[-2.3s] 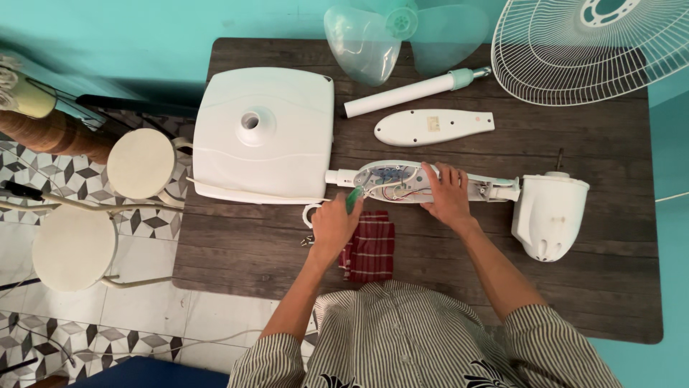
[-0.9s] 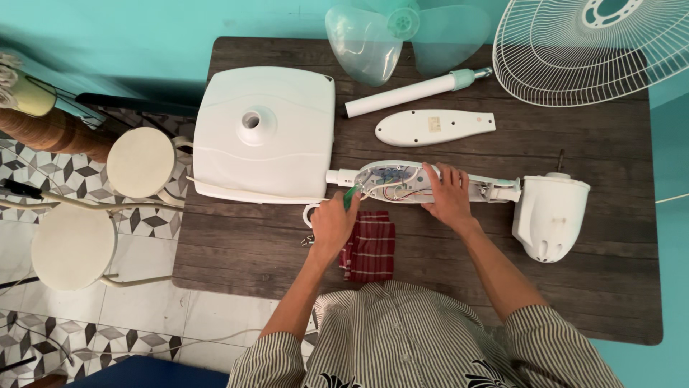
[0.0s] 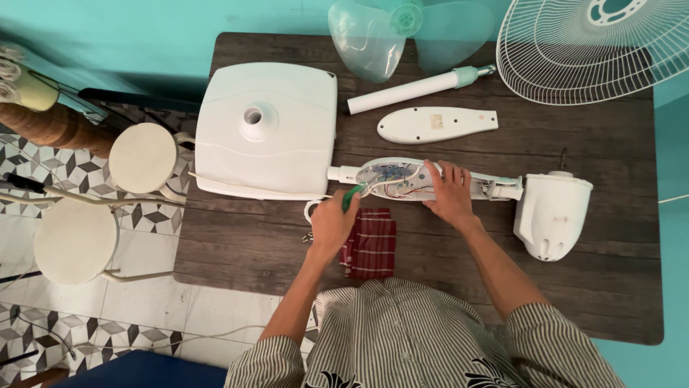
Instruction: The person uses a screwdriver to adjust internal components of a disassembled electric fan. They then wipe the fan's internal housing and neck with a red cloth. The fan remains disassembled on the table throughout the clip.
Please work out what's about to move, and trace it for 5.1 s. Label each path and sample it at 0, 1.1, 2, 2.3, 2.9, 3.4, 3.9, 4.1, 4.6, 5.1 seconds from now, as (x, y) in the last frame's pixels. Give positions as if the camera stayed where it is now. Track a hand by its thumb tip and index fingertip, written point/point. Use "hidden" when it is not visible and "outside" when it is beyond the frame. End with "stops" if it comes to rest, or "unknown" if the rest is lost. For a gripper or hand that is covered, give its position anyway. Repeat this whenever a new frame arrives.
green-handled screwdriver: (352, 195) (412, 230) (414, 236) stops
left hand: (356, 195)/(348, 199) (396, 239)/(395, 224) (398, 225)/(390, 216) (371, 186)/(369, 179) (367, 179)/(371, 166) (366, 175)/(371, 167) (367, 174)/(370, 167) (368, 174)/(370, 168) (368, 175)/(370, 167) (374, 183)/(372, 177)

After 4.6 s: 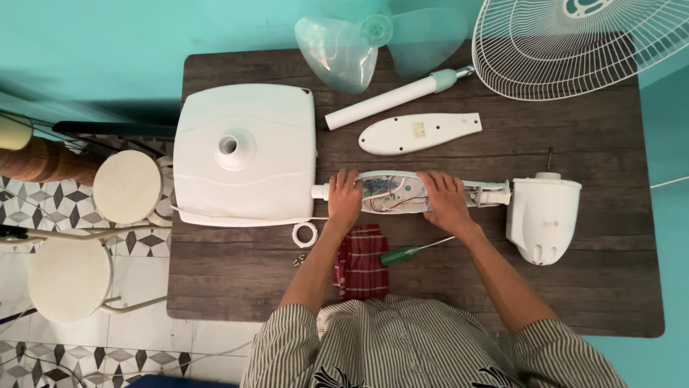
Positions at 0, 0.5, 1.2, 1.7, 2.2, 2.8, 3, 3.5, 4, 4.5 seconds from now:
left hand: (356, 192)/(358, 184) (362, 203)/(359, 198) (324, 246)/(321, 241) (302, 268)/(300, 263) (302, 268)/(299, 261) (336, 233)/(333, 228) (361, 224)/(360, 217) (389, 202)/(388, 199) (390, 196)/(392, 190) (391, 197)/(393, 190)

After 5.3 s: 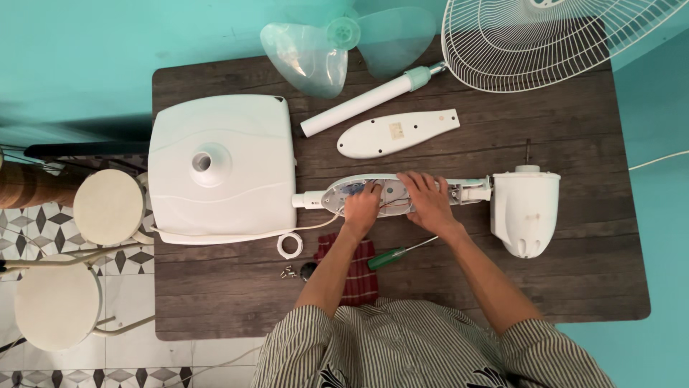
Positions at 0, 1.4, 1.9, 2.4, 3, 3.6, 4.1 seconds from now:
left hand: (375, 197)/(378, 189) (370, 207)/(366, 203) (334, 239)/(332, 234) (291, 269)/(288, 268) (285, 282)/(283, 280) (286, 276)/(284, 272) (321, 242)/(316, 237)

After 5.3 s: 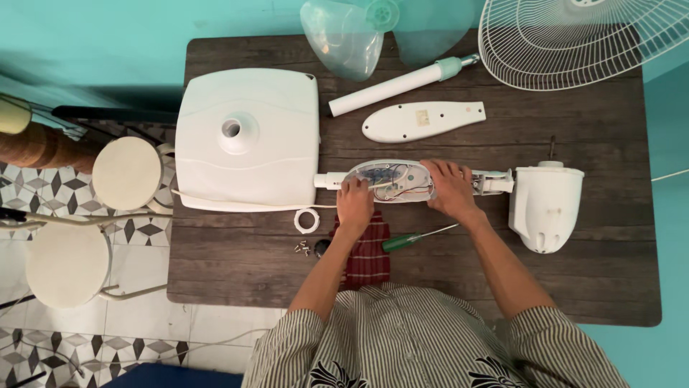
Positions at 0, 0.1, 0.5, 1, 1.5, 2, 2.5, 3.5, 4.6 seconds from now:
left hand: (371, 194)/(366, 183) (366, 197)/(359, 186) (354, 203)/(350, 200) (360, 196)/(355, 194) (362, 197)/(356, 198) (361, 196)/(356, 198) (362, 196)/(357, 199) (361, 210)/(356, 207) (383, 212)/(375, 167)

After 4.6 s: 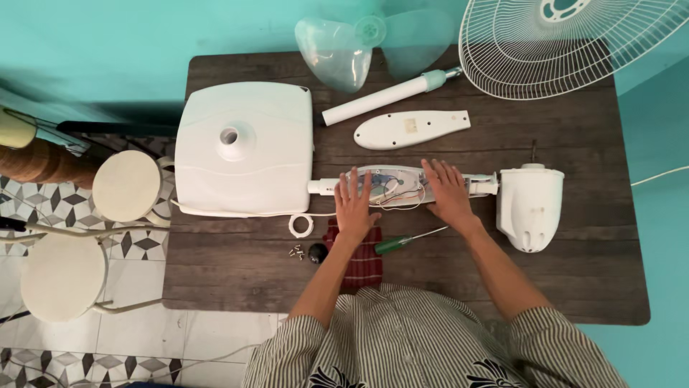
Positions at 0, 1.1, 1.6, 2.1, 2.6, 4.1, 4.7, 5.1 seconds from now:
blue circuit board with wires: (378, 183) (378, 183) (378, 183) (377, 187) (378, 188) (376, 189) (377, 198) (378, 208)
left hand: (378, 216)/(368, 171) (363, 208)/(373, 170) (365, 209)/(372, 169) (382, 196)/(370, 176) (365, 203)/(366, 183) (359, 189)/(362, 176) (361, 205)/(364, 192) (362, 220)/(364, 205)
right hand: (429, 206)/(425, 161) (446, 201)/(438, 171) stops

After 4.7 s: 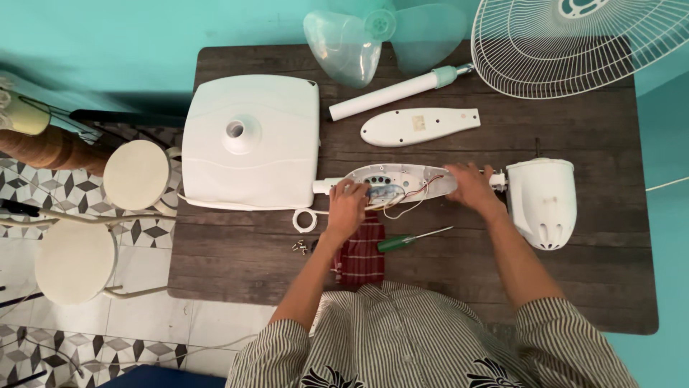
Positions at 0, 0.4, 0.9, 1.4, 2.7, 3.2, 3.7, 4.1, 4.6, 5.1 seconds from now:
blue circuit board with wires: (381, 195) (382, 205) (378, 212) (377, 213) (369, 213) stops
white power cord: (306, 210) (307, 217) (306, 226) (305, 228) (307, 220) stops
left hand: (365, 201)/(368, 188) (365, 216)/(368, 202) (365, 224)/(366, 210) (360, 222)/(363, 213) (425, 188)/(417, 192) (423, 185)/(419, 186) (426, 185)/(423, 186) (423, 203)/(417, 191) (418, 201)/(417, 193) (431, 212)/(428, 205)

